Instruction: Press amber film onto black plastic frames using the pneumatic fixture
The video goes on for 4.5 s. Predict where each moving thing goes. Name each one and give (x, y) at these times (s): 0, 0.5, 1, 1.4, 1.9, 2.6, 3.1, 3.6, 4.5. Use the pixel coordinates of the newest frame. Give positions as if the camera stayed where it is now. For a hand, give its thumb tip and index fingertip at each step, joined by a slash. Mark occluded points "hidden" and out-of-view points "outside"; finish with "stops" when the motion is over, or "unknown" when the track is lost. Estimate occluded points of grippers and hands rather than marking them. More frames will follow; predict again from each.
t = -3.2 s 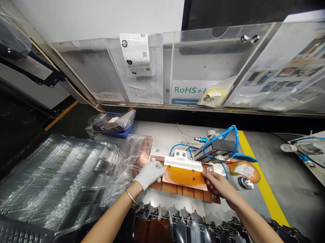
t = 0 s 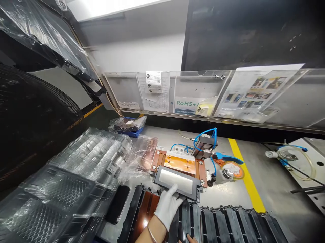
amber film sheet: (180, 164) (180, 164) hidden hidden hidden (168, 220) (172, 220) (170, 213) (178, 232)
black plastic frame: (177, 183) (180, 168) (182, 161) (183, 162) (180, 164) (175, 205) (186, 213) (185, 212) (185, 216)
left hand: (178, 184)/(176, 179) (175, 174)/(178, 174) (184, 171)/(184, 164) (177, 164)/(176, 154) (168, 162)/(165, 162) (150, 188)/(152, 178) (157, 201)/(158, 194) (188, 239)/(185, 232) (168, 214)/(174, 215)

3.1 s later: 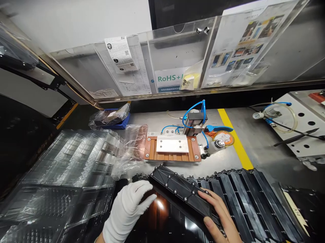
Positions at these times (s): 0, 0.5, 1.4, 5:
amber film sheet: (168, 208) (165, 202) (176, 215) hidden
black plastic frame: (182, 195) (180, 195) (181, 197) (173, 237)
left hand: (150, 193)/(150, 185) (185, 222)/(182, 214) (165, 200)/(171, 198) (171, 183)/(181, 211)
right hand: (205, 215)/(199, 194) (200, 209)/(195, 193) (199, 211)/(193, 194) outside

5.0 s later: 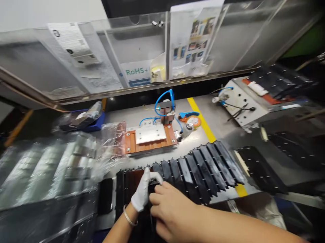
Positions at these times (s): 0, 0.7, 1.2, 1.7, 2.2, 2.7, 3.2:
black plastic frame: (152, 209) (151, 219) (152, 220) (155, 218) (152, 208) (153, 215) (166, 229)
left hand: (148, 167)/(159, 188) (148, 172)/(161, 194) (148, 169)/(161, 192) (149, 169)/(162, 192) (145, 169)/(159, 191) (143, 166)/(161, 181) (160, 198)/(178, 202)
right hand: (155, 227)/(158, 223) outside outside/(171, 239) outside/(172, 242) outside (155, 189)/(160, 194) (173, 204)/(164, 186)

